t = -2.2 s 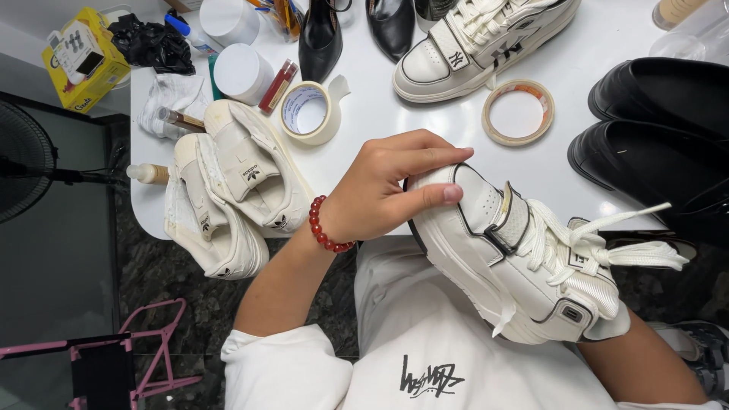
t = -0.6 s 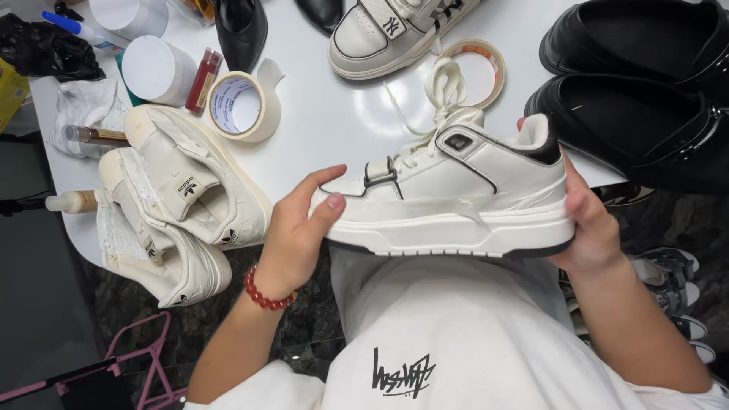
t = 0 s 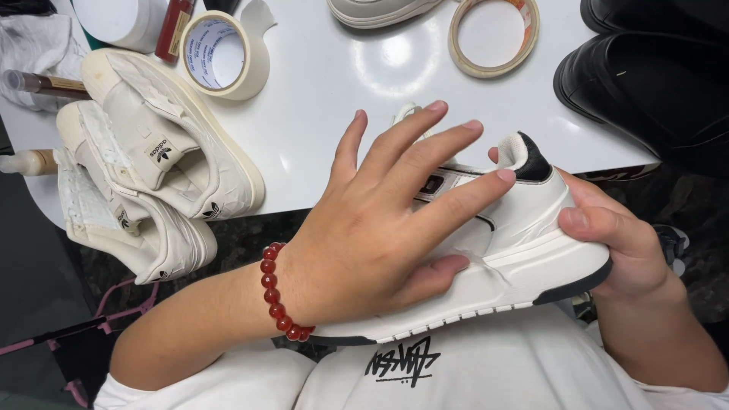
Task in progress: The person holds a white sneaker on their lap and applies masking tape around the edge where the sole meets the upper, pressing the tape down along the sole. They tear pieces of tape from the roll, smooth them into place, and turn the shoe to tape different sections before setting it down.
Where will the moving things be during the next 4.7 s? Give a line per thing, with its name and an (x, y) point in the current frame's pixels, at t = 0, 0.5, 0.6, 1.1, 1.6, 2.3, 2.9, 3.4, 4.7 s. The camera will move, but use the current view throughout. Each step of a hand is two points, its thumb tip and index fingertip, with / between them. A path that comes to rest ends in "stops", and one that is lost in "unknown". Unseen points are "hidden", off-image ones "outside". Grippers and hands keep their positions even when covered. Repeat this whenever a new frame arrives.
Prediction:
white NY sneaker with black trim: (484, 251) (485, 256) (483, 256) (482, 251) (483, 253) (469, 253) (460, 250) (448, 274) (434, 276)
left hand: (455, 273)/(513, 176) (456, 262)/(441, 257) (455, 267)/(453, 258) (461, 254)/(453, 248) (458, 264)/(458, 256) (459, 270)/(490, 200) (481, 273)/(495, 198) (434, 280)/(508, 213) (408, 287)/(510, 197)
right hand: (575, 214)/(498, 166) (545, 220)/(486, 178) (546, 219)/(484, 180) (545, 217)/(482, 179) (544, 221)/(478, 180) (533, 238)/(473, 191) (526, 249)/(464, 188) (522, 244)/(471, 188) (516, 233)/(476, 184)

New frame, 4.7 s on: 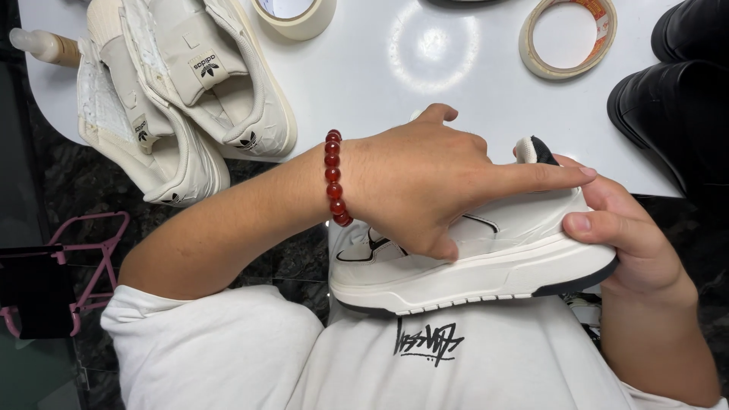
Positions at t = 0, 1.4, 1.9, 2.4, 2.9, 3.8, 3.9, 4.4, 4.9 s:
white NY sneaker with black trim: (473, 248) (520, 184) (475, 205) (492, 208) (491, 204) (473, 173) (467, 173) (466, 182) (462, 173)
left hand: (452, 251)/(589, 173) (399, 243)/(412, 129) (318, 177)/(354, 156) (403, 193)/(379, 115) (386, 155)/(357, 75) (304, 119)/(330, 56) (301, 121)/(327, 59) (299, 141)/(323, 73) (312, 116)/(347, 83)
right hand: (569, 219)/(523, 169) (565, 200)/(599, 147) (530, 241)/(569, 225) (545, 219)/(571, 232) (548, 217)/(567, 248) (479, 290)/(482, 185) (475, 288)/(477, 187) (477, 296)/(483, 194) (485, 278)/(488, 165)

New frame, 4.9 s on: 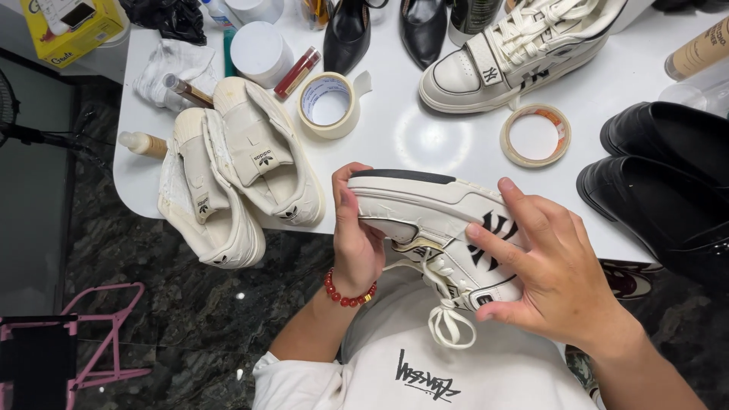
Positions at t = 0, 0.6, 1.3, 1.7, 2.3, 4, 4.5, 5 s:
white NY sneaker with black trim: (450, 233) (470, 247) (416, 206) (411, 247) (423, 217) (411, 95) (166, 39) (230, 52)
white NY sneaker with black trim: (522, 57) (522, 57) (522, 57) (522, 57) (522, 57) hidden hidden (558, 225)
left hand: (342, 190)/(366, 169) (373, 202)/(383, 177) (324, 254)/(290, 219) (385, 330)/(335, 280) (397, 277)/(351, 237) (380, 153)/(328, 115) (143, 97)/(75, 80) (222, 109)/(155, 76)
right hand: (472, 316)/(468, 228) (513, 255)/(452, 206) (530, 170)/(477, 159) (482, 162)/(447, 182) (515, 162)/(454, 145) unknown

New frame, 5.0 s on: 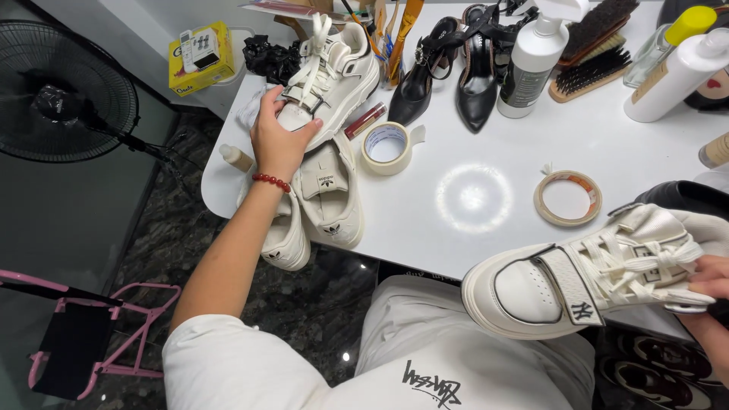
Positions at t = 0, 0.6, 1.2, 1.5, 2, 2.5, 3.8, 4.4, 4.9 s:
white NY sneaker with black trim: (604, 279) (535, 217) (518, 207) (528, 206) (522, 212) (526, 234) (496, 248) (478, 253) (474, 207)
left hand: (318, 121)/(278, 88) (408, 295)/(398, 288) (411, 215)/(402, 214) (401, 163)/(400, 168) (498, 197)/(472, 142) (491, 215)/(495, 167) (466, 222)/(483, 195) (443, 233)/(471, 197) (434, 168)/(437, 144)
right hand: (670, 303)/(675, 288) (588, 251)/(607, 236) (565, 249)/(587, 241) (572, 245)/(596, 236) (584, 253)/(584, 230) (628, 238)/(638, 225) (570, 399)/outside (536, 340)/(548, 339) (410, 312)/(418, 311)

